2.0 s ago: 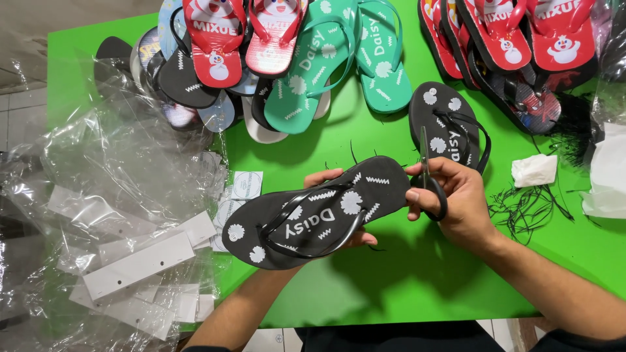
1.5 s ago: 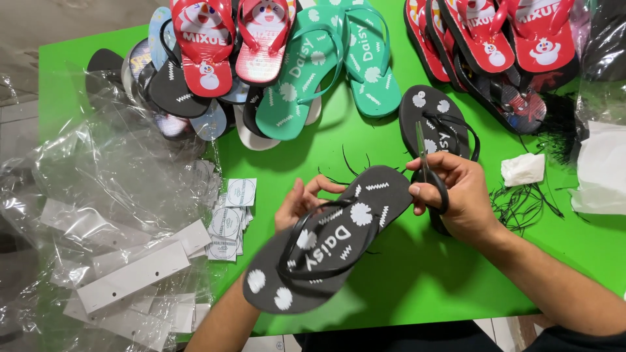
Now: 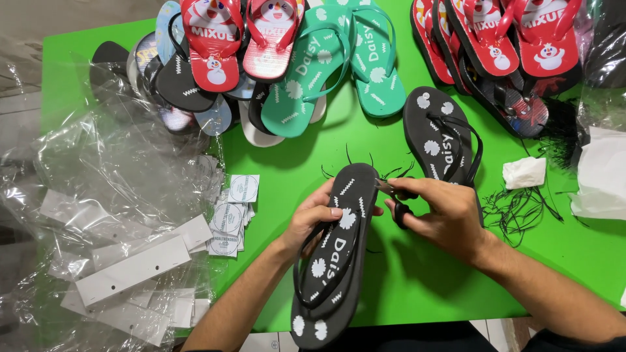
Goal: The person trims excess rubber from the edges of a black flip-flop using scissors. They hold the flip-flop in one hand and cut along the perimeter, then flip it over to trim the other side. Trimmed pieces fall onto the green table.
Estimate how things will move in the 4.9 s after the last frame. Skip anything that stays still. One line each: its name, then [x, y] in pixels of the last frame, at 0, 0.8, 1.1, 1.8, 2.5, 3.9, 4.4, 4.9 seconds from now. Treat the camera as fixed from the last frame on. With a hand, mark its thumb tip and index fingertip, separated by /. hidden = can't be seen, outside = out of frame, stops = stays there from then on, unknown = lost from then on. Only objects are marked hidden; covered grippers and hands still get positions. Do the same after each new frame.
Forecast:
black Daisy flip-flop: [335, 256] [310, 185] [305, 190] [283, 187] [287, 184] stops
black-handled scissors: [393, 193] [417, 216] [394, 232] [395, 211] stops
left hand: [342, 213]/[360, 182] [257, 193]/[339, 157] [345, 232]/[336, 161] [317, 217]/[304, 167] [314, 208]/[306, 171] [319, 203]/[307, 173] [326, 206]/[309, 176] [319, 203]/[304, 175]
right hand: [392, 198]/[389, 183] [406, 206]/[410, 206] [403, 221]/[394, 222] [402, 220]/[399, 202] [409, 213]/[407, 204] [406, 208]/[405, 203] [407, 211]/[404, 202] [405, 218]/[408, 199]

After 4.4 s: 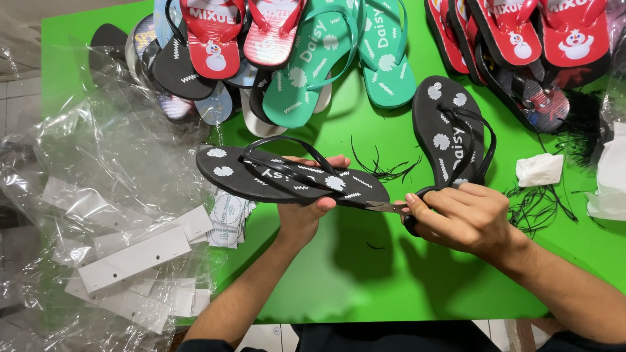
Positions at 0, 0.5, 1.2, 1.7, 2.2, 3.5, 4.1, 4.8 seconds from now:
left hand: [329, 203]/[312, 171] [322, 201]/[306, 170] [322, 204]/[306, 171] [324, 203]/[303, 172] [327, 206]/[306, 171] [335, 208]/[309, 171] [341, 209]/[312, 172] [345, 212]/[315, 173]
right hand: [414, 210]/[410, 200] [412, 217]/[415, 197] [416, 207]/[416, 193] [412, 216]/[412, 195] [410, 211]/[411, 198] [408, 214]/[405, 204] [405, 218]/[401, 206] [404, 220]/[400, 206]

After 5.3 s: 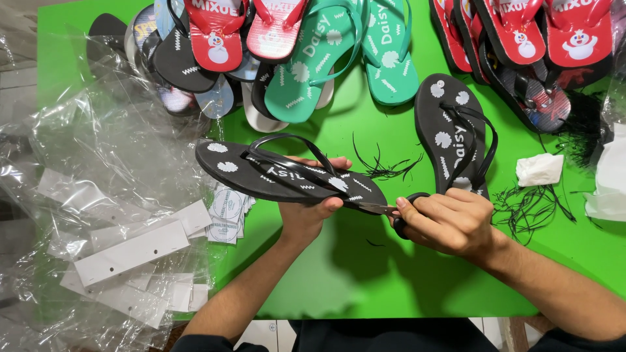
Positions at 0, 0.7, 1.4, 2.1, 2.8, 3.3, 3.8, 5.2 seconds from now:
black Daisy flip-flop: [291, 178] [286, 181] [295, 167] [310, 156] [305, 161] [309, 168] [308, 169] [314, 175]
black-handled scissors: [392, 210] [401, 207] [404, 201] [403, 197] [399, 213] [399, 218] stops
left hand: [345, 204]/[316, 166] [328, 204]/[305, 167] [337, 190]/[317, 172] [350, 193]/[347, 182] [349, 198]/[350, 192] [352, 202]/[344, 193] [349, 201]/[343, 192] [363, 206]/[354, 196]
right hand: [406, 213]/[402, 207] [405, 213]/[407, 199] [406, 206]/[411, 192] [409, 199]/[409, 193] [393, 224]/[402, 206] [384, 234]/[399, 217] [383, 229]/[398, 216] [388, 228]/[401, 216]

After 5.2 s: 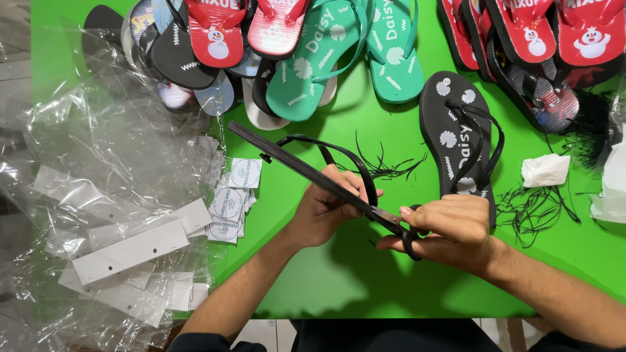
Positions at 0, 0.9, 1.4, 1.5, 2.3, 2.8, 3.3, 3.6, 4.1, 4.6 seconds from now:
black Daisy flip-flop: [315, 176] [315, 179] [320, 183] [319, 183] [320, 185] [326, 183] [325, 187] [322, 184] [318, 204] [367, 193]
black-handled scissors: [400, 222] [400, 220] [401, 223] [400, 222] [401, 225] [404, 225] [404, 226] [405, 221] [423, 219] [463, 183]
left hand: [365, 209]/[356, 198] [368, 211]/[359, 199] [371, 212]/[362, 200] [371, 213]/[361, 198] [375, 215]/[365, 199] [375, 216]/[365, 201] [375, 217]/[365, 202] [377, 214]/[367, 200] [343, 210]/[359, 198] [333, 185]/[325, 174]
right hand: [389, 230]/[403, 218] [390, 229]/[403, 217] [386, 231]/[408, 223] [385, 232]/[406, 221] [384, 238]/[404, 224] [385, 239]/[406, 222] [388, 238]/[405, 224] [389, 239]/[409, 219] [413, 213]/[420, 207] [461, 167]/[473, 177]

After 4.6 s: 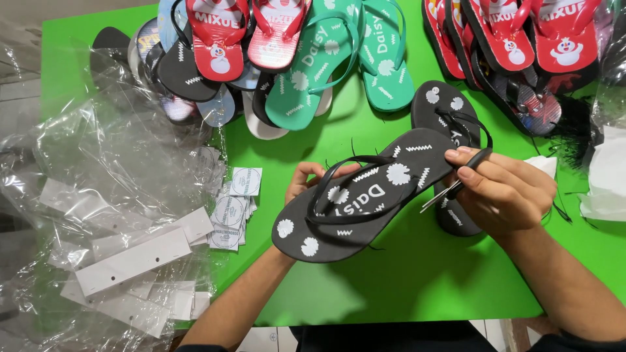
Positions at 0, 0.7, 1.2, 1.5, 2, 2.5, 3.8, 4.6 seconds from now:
black Daisy flip-flop: [364, 196] [394, 204] [311, 157] [301, 157] [301, 158] [284, 149] [291, 152] [281, 153]
black-handled scissors: [455, 183] [451, 163] [411, 207] [398, 206] [397, 204] [387, 210] stops
left hand: [332, 189]/[324, 178] [379, 264]/[384, 202] [336, 208]/[315, 168] [330, 200]/[306, 166] [341, 202]/[309, 166] [310, 185]/[289, 158] [332, 201]/[297, 161] [328, 199]/[291, 161]
right hand: [453, 168]/[464, 177] [448, 155]/[466, 143] [388, 218]/[396, 191] [385, 212]/[394, 195] [383, 218]/[411, 209] [383, 246]/[393, 209] [384, 245]/[402, 217] [390, 241]/[403, 211]

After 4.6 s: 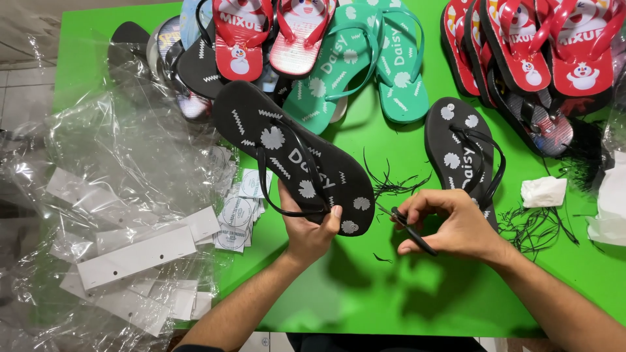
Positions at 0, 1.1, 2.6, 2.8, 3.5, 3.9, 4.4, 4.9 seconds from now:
black Daisy flip-flop: [294, 159] [308, 163] [311, 164] [310, 165] [313, 167] [331, 174] [342, 175] [339, 175]
black-handled scissors: [400, 222] [392, 223] [401, 215] [403, 214] [400, 208] [405, 207] [409, 212] [409, 212]
left hand: [338, 208]/[303, 167] [360, 214]/[324, 178] [346, 209]/[323, 180] [346, 209]/[323, 180] [351, 211]/[325, 179] [368, 225]/[342, 194] [356, 228]/[343, 202] [352, 227]/[340, 196]
right hand: [397, 253]/[412, 225] [380, 253]/[403, 236] [394, 224]/[393, 204] [393, 227]/[390, 203] [392, 214]/[395, 195] [400, 217]/[402, 196] [405, 219]/[409, 203] [403, 238]/[405, 219]

